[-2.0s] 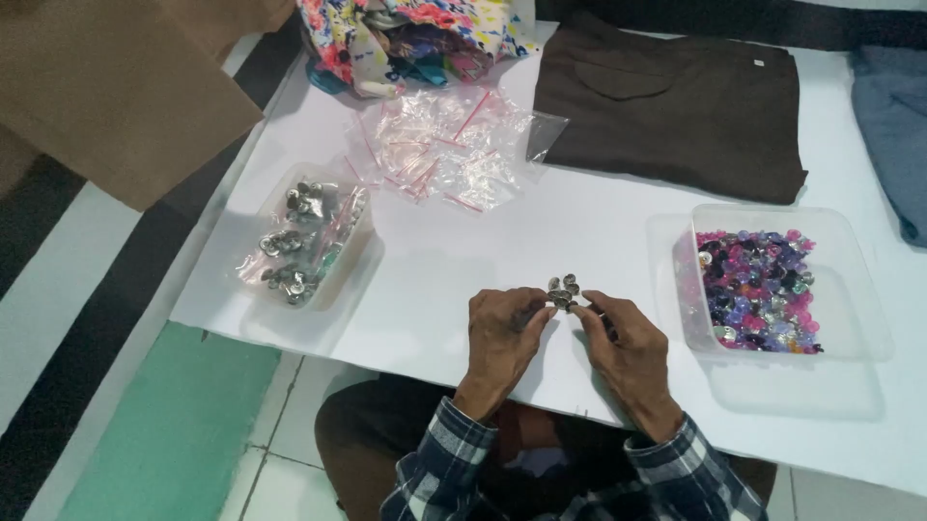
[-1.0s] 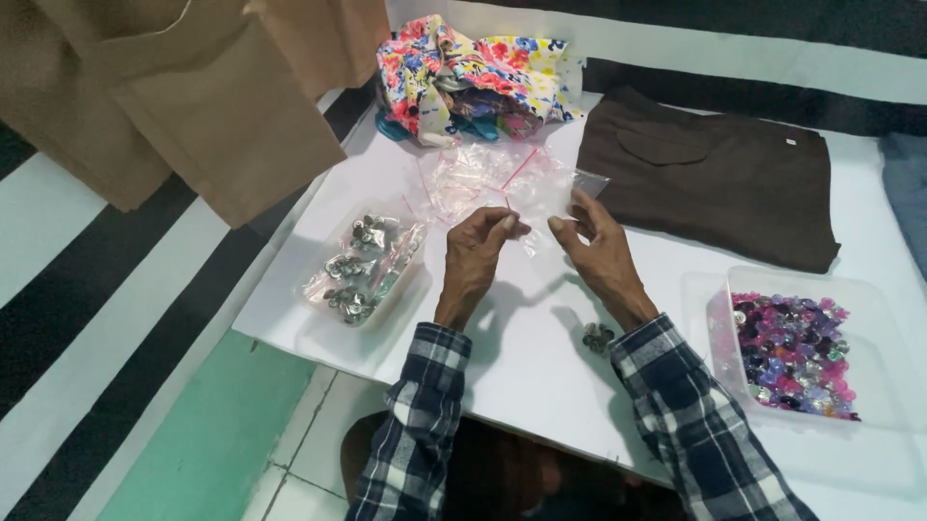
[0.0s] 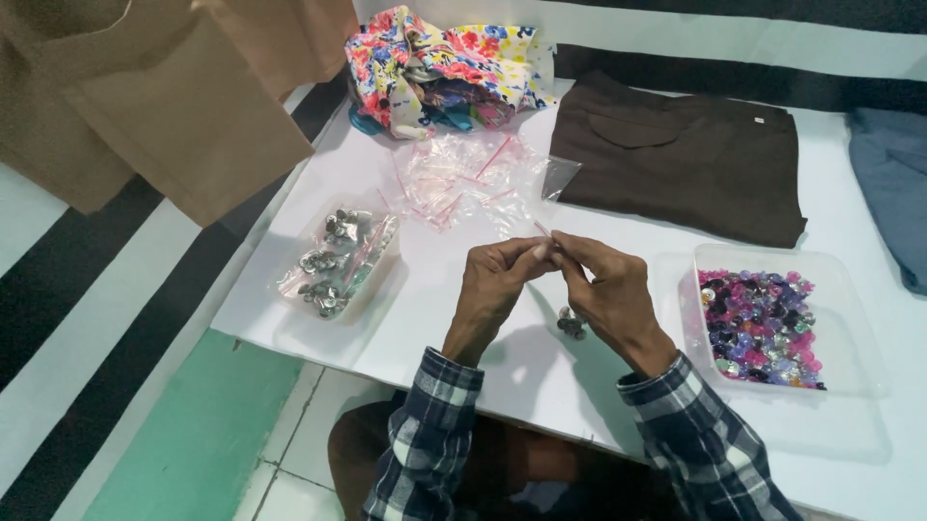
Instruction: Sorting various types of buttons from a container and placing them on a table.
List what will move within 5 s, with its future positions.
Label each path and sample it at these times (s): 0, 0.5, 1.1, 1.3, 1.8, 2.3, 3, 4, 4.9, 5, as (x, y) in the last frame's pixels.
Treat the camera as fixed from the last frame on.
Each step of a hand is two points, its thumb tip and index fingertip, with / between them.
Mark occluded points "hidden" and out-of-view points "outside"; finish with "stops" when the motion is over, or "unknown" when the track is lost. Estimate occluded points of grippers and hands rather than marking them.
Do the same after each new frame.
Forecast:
small clear zip bag: (545, 239) (549, 252) (554, 249) (557, 251) (558, 249) (555, 245) (552, 252) (553, 264) (549, 284) (550, 285)
silver metal button: hidden hidden hidden hidden hidden hidden hidden (586, 310) (591, 308) (604, 284)
left hand: (558, 243)/(563, 236) (548, 263)/(552, 262) (545, 257)/(546, 238) (541, 259)/(544, 244) (562, 264)/(542, 226) (546, 239)/(549, 232) (536, 250)/(546, 240) (531, 252)/(543, 250) (533, 242)/(546, 238) (536, 246)/(548, 239)
right hand: (559, 254)/(550, 233) (564, 255)/(562, 239) (569, 254)/(575, 237) (578, 252)/(580, 243) (587, 251)/(576, 247) (564, 252)/(554, 253) (581, 251)/(553, 253) (573, 267)/(556, 255) (599, 311)/(594, 300) (604, 287)/(603, 275)

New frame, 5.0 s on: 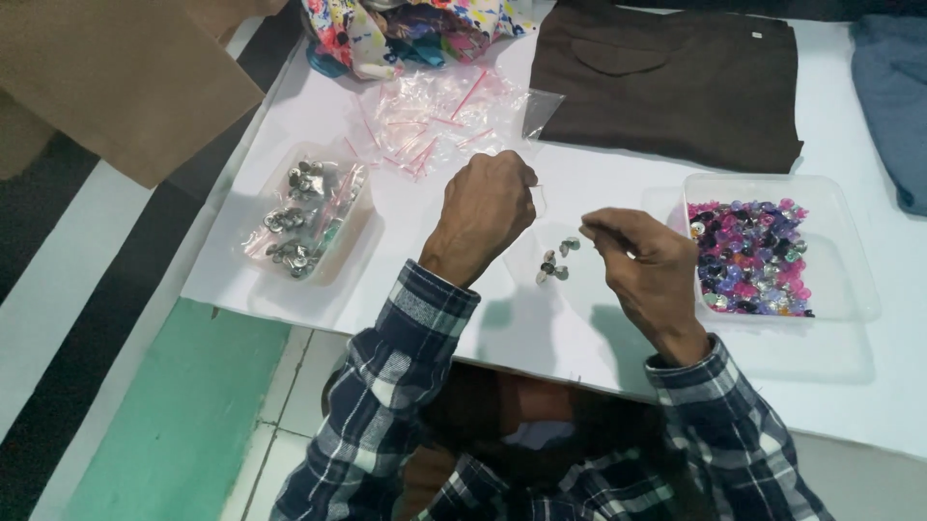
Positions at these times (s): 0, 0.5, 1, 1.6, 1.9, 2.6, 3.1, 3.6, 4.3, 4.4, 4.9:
small clear zip bag: (530, 232) (528, 228) (521, 210) (539, 228) (530, 223) (535, 227) (517, 220) (528, 234) (510, 220) (512, 221) (529, 234)
silver metal button: (585, 226) (533, 196) hidden hidden hidden hidden hidden hidden hidden hidden hidden
silver metal button: (572, 243) (572, 243) (570, 242) (548, 203) hidden hidden hidden hidden hidden hidden hidden
silver metal button: (563, 249) (563, 249) (563, 249) (563, 249) (563, 249) (571, 204) hidden hidden hidden hidden hidden
silver metal button: (561, 272) (561, 272) (561, 272) (561, 272) (561, 272) (561, 272) (561, 272) (585, 221) hidden hidden hidden
silver metal button: (547, 268) (547, 268) (547, 268) (547, 268) (547, 268) (547, 268) (547, 268) (547, 268) (547, 268) (547, 267) (560, 216)
left hand: (513, 190)/(527, 182) (539, 203)/(538, 210) (510, 185)/(508, 190) (532, 198)/(538, 191) (521, 197)/(529, 184) (525, 202)/(531, 190) (505, 193)/(515, 181) (520, 206)/(527, 194) (493, 196)/(506, 185) (496, 194)/(507, 186) (521, 215)/(530, 201)
right hand: (586, 229)/(584, 217) (553, 208)/(533, 207) (586, 237)/(572, 224) (563, 202)/(550, 199) (562, 202)/(549, 192) (579, 207)/(568, 191) (586, 249)/(576, 238) (590, 227)/(589, 215) (572, 255)/(569, 243) (556, 262)/(560, 249) (575, 215)/(571, 212)

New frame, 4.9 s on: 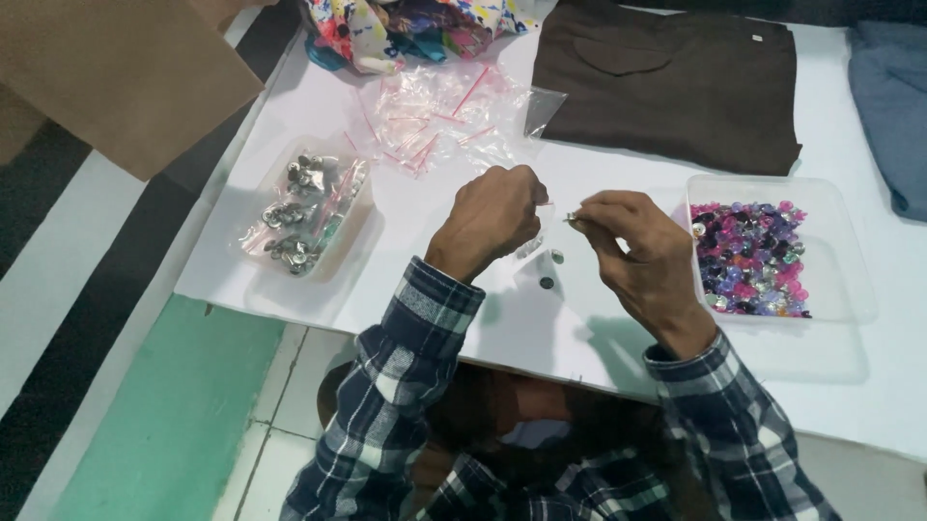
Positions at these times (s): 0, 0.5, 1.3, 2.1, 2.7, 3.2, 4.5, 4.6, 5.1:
small clear zip bag: (533, 236) (519, 226) (531, 253) (524, 245) (540, 253) (556, 261) (328, 193) (290, 188) (300, 235)
silver metal button: (556, 256) (556, 256) (548, 212) hidden hidden hidden hidden hidden hidden
dark round metal button: (546, 282) (546, 282) (546, 282) (574, 234) hidden hidden hidden hidden hidden
left hand: (526, 216)/(534, 202) (510, 206)/(515, 188) (540, 220)/(547, 207) (516, 211)/(526, 202) (532, 218)/(549, 212) (564, 235)/(554, 223) (324, 199)/(327, 195) (272, 183)/(279, 175) (281, 236)/(296, 212)
right hand: (582, 217)/(578, 214) (582, 226)/(575, 220) (561, 222)/(547, 216) (578, 233)/(573, 222) (569, 227)/(567, 205) (569, 228)/(565, 219) (362, 177)/(352, 163) (318, 163)/(305, 150) (328, 249)/(321, 223)

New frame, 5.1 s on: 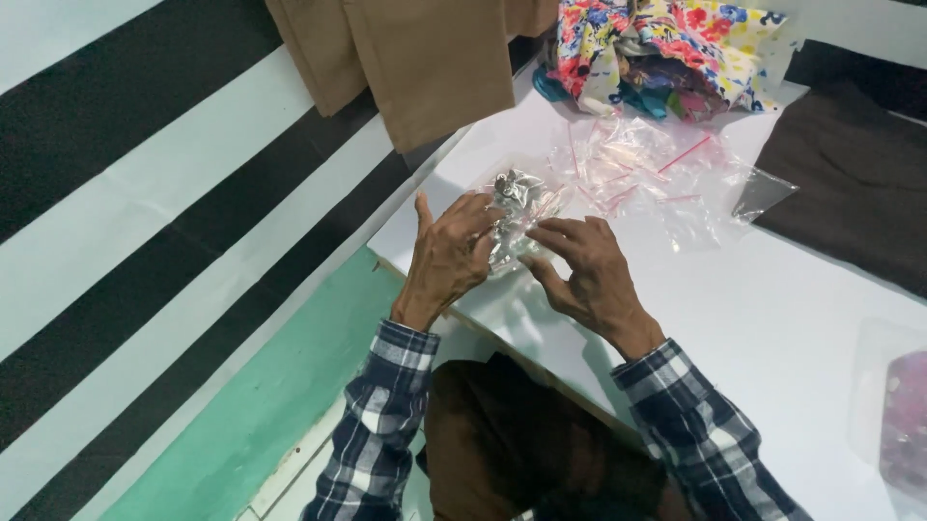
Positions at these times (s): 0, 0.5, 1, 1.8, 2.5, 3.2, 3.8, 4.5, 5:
small clear zip bag: (510, 239) (503, 236) (516, 221) (508, 226) (507, 228) (480, 236) stops
left hand: (490, 234)/(509, 218) (486, 232)/(485, 211) (509, 235)/(511, 202) (501, 257)/(502, 216) (512, 256)/(506, 214) outside outside outside outside
right hand: (525, 259)/(525, 234) (503, 274)/(505, 245) (519, 232)/(526, 212) (510, 240)/(520, 216) (516, 245)/(523, 212) outside outside outside outside

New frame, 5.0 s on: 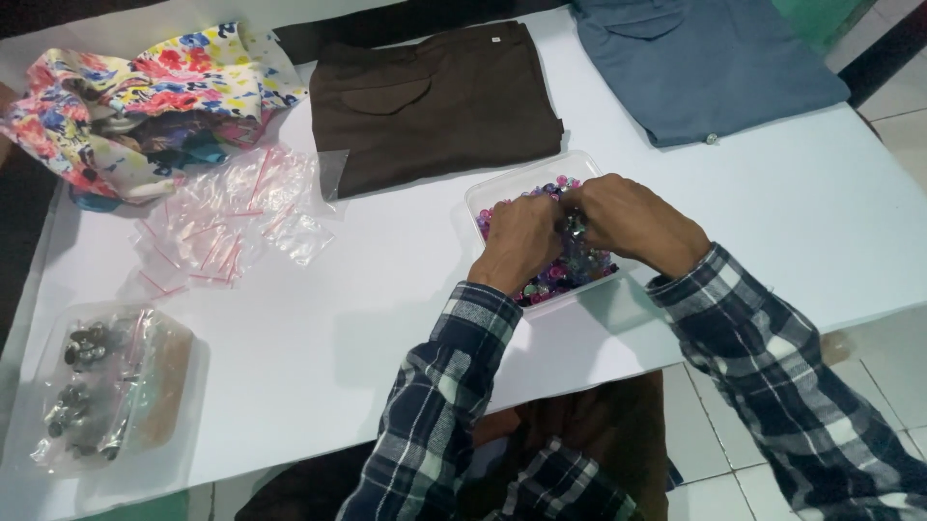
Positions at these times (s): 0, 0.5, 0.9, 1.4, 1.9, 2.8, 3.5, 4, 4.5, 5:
dark silver button: hidden hidden hidden hidden hidden hidden (548, 216) (542, 214) (396, 247) (394, 279)
dark silver button: hidden hidden hidden hidden hidden hidden (558, 214) (549, 207) (405, 251) (406, 275)
left hand: (551, 229)/(554, 223) (565, 223)/(566, 222) (526, 242)/(527, 235) (535, 242)/(528, 233) (537, 234)/(537, 236) (547, 215)/(552, 210) (547, 221)/(549, 206) (541, 217)/(542, 202) (393, 252)/(388, 238) (381, 288)/(384, 276)
right hand: (590, 225)/(576, 219) (602, 220)/(594, 217) (574, 250)/(569, 250) (578, 240)/(577, 234) (579, 237)/(566, 233) (556, 221)/(547, 212) (567, 218)/(552, 200) (553, 209)/(540, 195) (400, 261)/(389, 253) (404, 279)/(395, 271)

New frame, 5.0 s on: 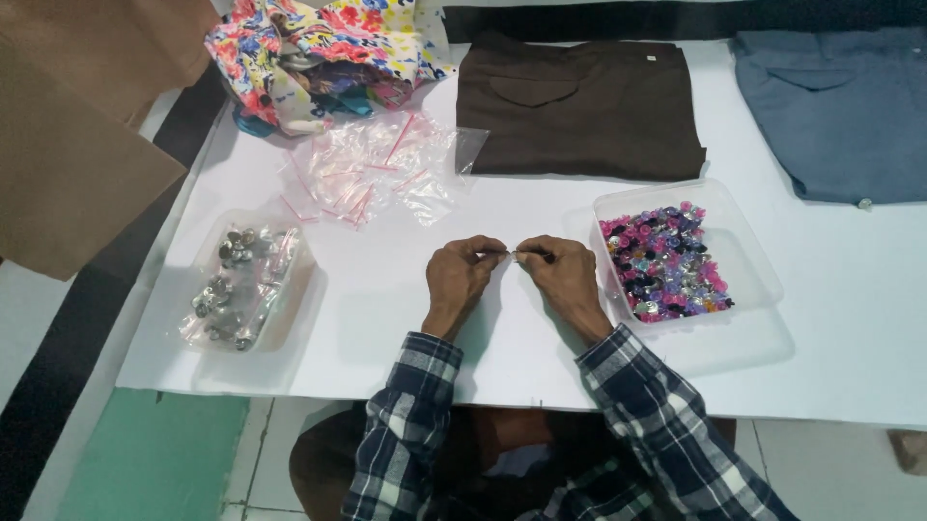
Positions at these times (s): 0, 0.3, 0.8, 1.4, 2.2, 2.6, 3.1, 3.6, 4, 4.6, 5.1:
shiny silver button: hidden hidden hidden hidden hidden hidden (721, 226) (718, 226) (681, 225) (505, 271) (501, 263)
shiny silver button: hidden hidden hidden hidden hidden (725, 231) (731, 230) (730, 227) (686, 225) (522, 271) (515, 267)
left hand: (496, 259)/(501, 249) (495, 260)/(503, 245) (515, 250)/(508, 229) (637, 244)/(646, 248) (694, 264)/(692, 268) (687, 243)/(702, 243) (718, 230)/(725, 217) (714, 230)/(718, 213) (682, 231)/(682, 216) (496, 272)/(501, 263) (500, 269)/(499, 254)
right hand: (522, 256)/(516, 247) (522, 258)/(516, 247) (533, 254)/(534, 239) (689, 266)/(679, 255) (729, 240)/(733, 236) (738, 233)/(728, 220) (742, 232)/(729, 217) (738, 230)/(729, 219) (690, 228)/(684, 223) (533, 272)/(527, 263) (527, 269)/(525, 260)

